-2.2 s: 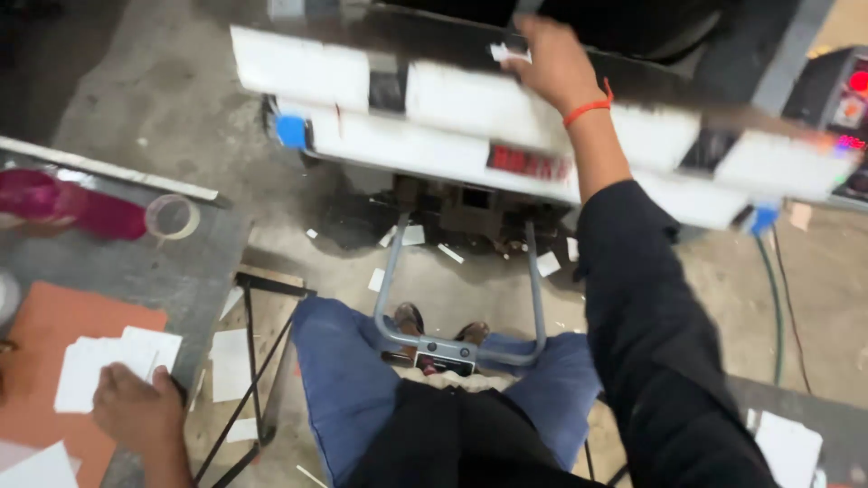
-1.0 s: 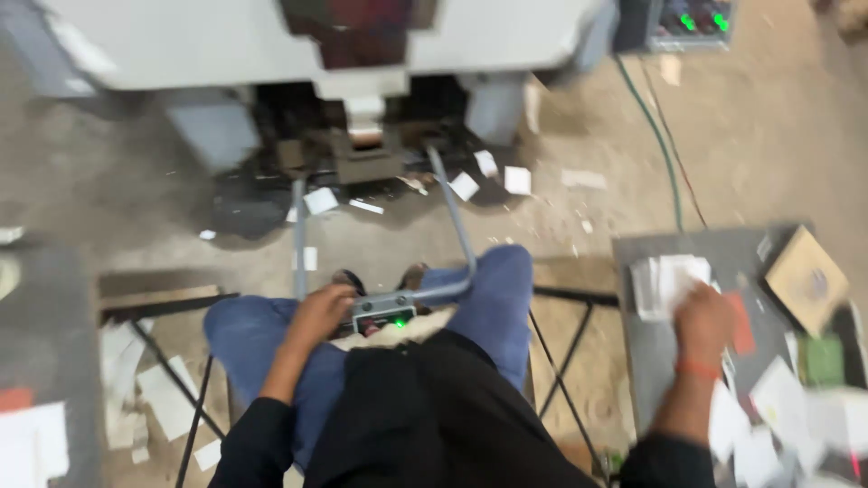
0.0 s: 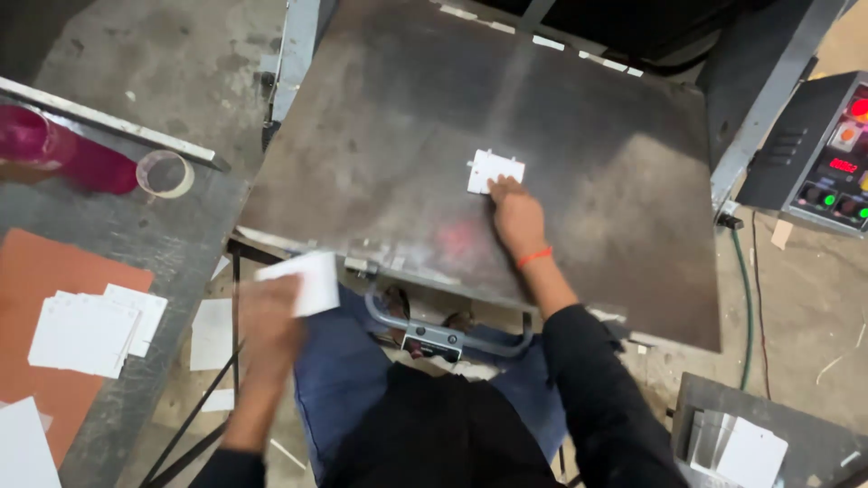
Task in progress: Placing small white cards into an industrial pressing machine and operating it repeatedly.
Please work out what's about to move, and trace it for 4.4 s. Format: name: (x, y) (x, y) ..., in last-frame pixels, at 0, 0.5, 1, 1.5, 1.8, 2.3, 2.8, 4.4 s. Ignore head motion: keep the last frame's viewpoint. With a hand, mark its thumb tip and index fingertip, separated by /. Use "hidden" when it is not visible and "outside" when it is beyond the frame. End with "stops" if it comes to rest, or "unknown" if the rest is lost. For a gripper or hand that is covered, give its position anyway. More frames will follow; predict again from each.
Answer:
small white card: (304, 283) (108, 321) hidden hidden hidden hidden hidden hidden
small white card: (495, 174) hidden hidden hidden (542, 66) (452, 299) (104, 351) hidden
small white card: hidden hidden (760, 443) (758, 457) (651, 363) (484, 218) (516, 101) (531, 107)
left hand: (287, 303)/(293, 278) (169, 336)/(133, 333) (406, 319)/(410, 306) (411, 317)/(413, 307) (510, 269)/(511, 259) (449, 344)/(456, 286) (143, 369)/(102, 366) (519, 293)/(519, 287)
right hand: (504, 196)/(493, 178) (567, 64)/(572, 67) (724, 433)/(762, 464) (752, 474)/(753, 485) (786, 446)/(783, 428) (493, 246)/(484, 221) (511, 108)/(531, 113) (789, 429)/(810, 404)

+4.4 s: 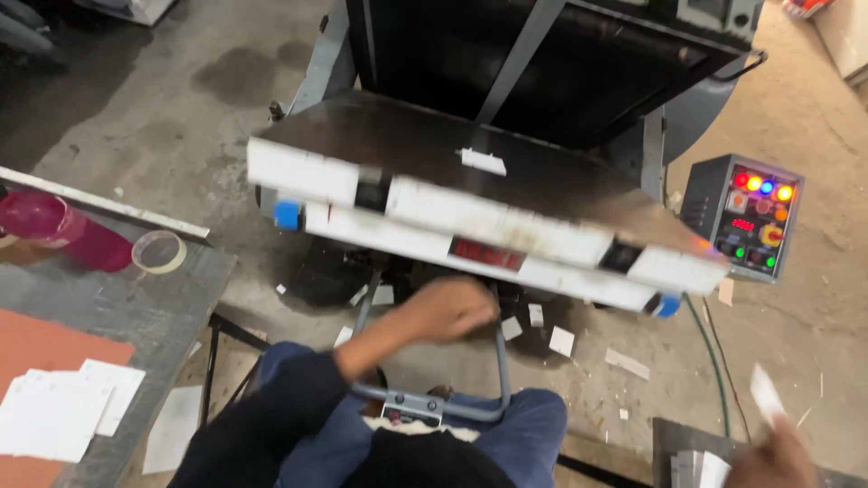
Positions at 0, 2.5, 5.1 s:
left hand: (486, 316)/(486, 313) (453, 358)/(450, 354) (188, 358)/(170, 353)

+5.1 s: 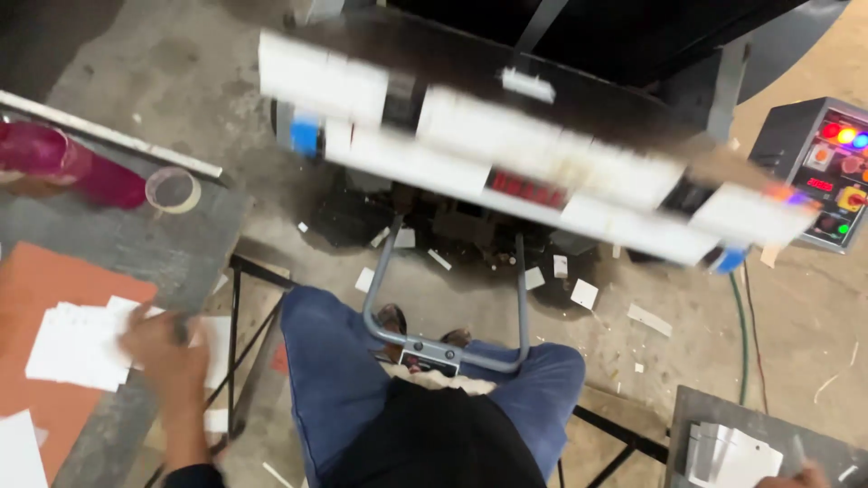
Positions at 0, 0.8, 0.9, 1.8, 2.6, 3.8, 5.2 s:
small white card: (528, 85) (307, 274) (172, 289) hidden hidden hidden hidden
small white card: hidden (498, 164) (510, 137) hidden (538, 107) (113, 319) hidden
small white card: hidden hidden hidden (760, 442) (805, 380) hidden (519, 133)
left hand: (215, 319)/(196, 314) (287, 306)/(296, 286) (179, 319)/(175, 303) (381, 324)/(373, 307) (510, 265)/(508, 259) (160, 331)/(137, 328) (541, 242)/(540, 237)

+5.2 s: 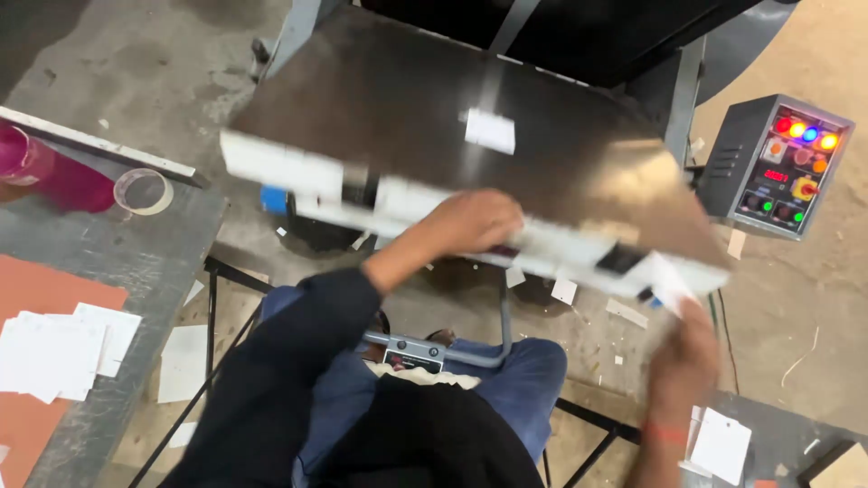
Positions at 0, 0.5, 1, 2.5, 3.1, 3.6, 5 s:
small white card: (490, 131) (407, 301) (84, 336) hidden hidden hidden hidden
small white card: (670, 285) (469, 202) (501, 64) (513, 112) (369, 298) (65, 340) hidden
small white card: hidden hidden hidden hidden (463, 203) hidden (527, 95)
left hand: (512, 234)/(513, 230) (393, 324)/(406, 297) (114, 357)/(93, 362) (490, 232)/(492, 227) (348, 330)/(356, 298) (104, 362)/(60, 369) (472, 285)/(478, 277)
right hand: (683, 327)/(681, 312) (475, 230)/(465, 210) (484, 86)/(497, 72) (750, 388)/(748, 375) (471, 224)/(460, 206) unknown

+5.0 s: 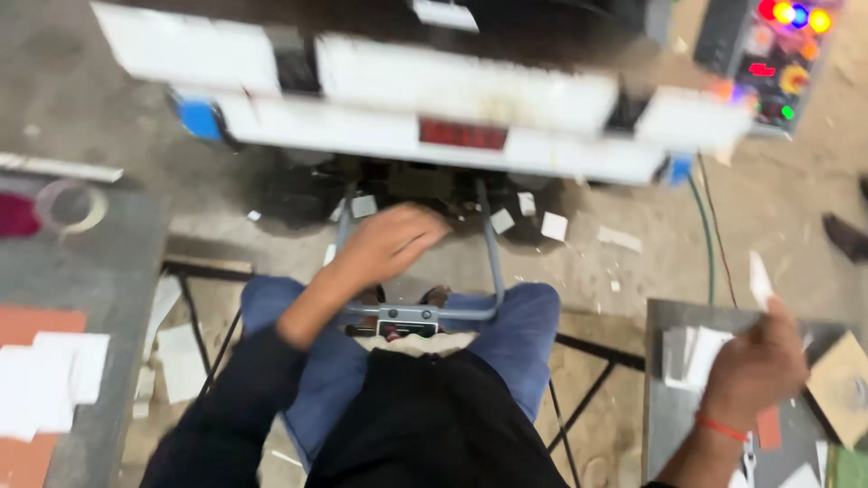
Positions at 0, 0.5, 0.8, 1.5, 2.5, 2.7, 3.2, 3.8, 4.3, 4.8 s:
small white card: (445, 15) (408, 258) (160, 298) hidden hidden hidden hidden hidden hidden hidden
small white card: (761, 282) (419, 174) (423, 117) hidden outside outside (325, 295) (41, 369) hidden hidden
small white card: hidden hidden hidden hidden (778, 290) (590, 182) (417, 165) hidden hidden hidden
small white card: hidden hidden hidden hidden hidden hidden hidden hidden (710, 334) (600, 273)
left hand: (428, 240)/(434, 231) (424, 300)/(411, 244) (182, 329)/(168, 307) (269, 298)/(266, 295) (448, 232)/(455, 222) (481, 155)/(477, 141) (322, 321)/(328, 288) (120, 356)/(93, 356) (362, 299)/(361, 291) (378, 299)/(379, 291)
right hand: (756, 326)/(748, 311) (437, 200)/(424, 177) (436, 138)/(427, 127) (668, 280)/(674, 271) (769, 332)/(764, 318) (611, 229)/(607, 199) (428, 185)/(415, 170) (436, 174)/(438, 169) (690, 333)/(718, 350) (722, 362)/(722, 372)

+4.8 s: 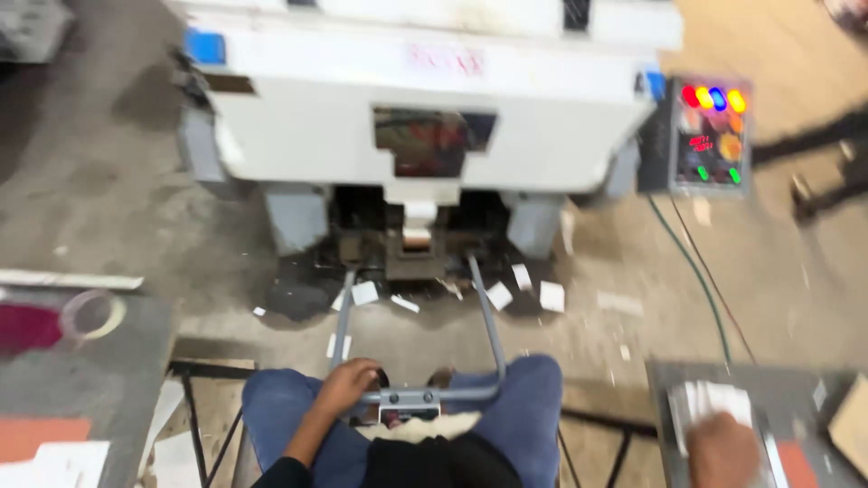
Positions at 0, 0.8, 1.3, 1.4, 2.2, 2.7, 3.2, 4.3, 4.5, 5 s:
small white card: hidden (398, 329) (44, 480) (56, 479) hidden hidden hidden hidden hidden hidden
small white card: (581, 327) (416, 248) (403, 145) (417, 118) hidden hidden (408, 256) hidden hidden hidden
small white card: hidden hidden hidden hidden (717, 387) (766, 383) (448, 258) hidden hidden hidden
left hand: (372, 367)/(374, 359) (410, 374)/(405, 324) outside (92, 484)/(62, 485) (341, 346)/(344, 350) (387, 336)/(389, 329) (443, 307)/(421, 259) (284, 368)/(278, 363) (362, 384)/(352, 376) (357, 368)/(355, 361)
right hand: (720, 413)/(723, 424) (428, 269)/(416, 253) (399, 159)/(417, 153) (400, 129)/(410, 109) (691, 391)/(714, 413) (736, 377)/(736, 373) (461, 279)/(449, 261) (465, 320)/(467, 315) (639, 351)/(633, 343) (691, 393)/(712, 417)

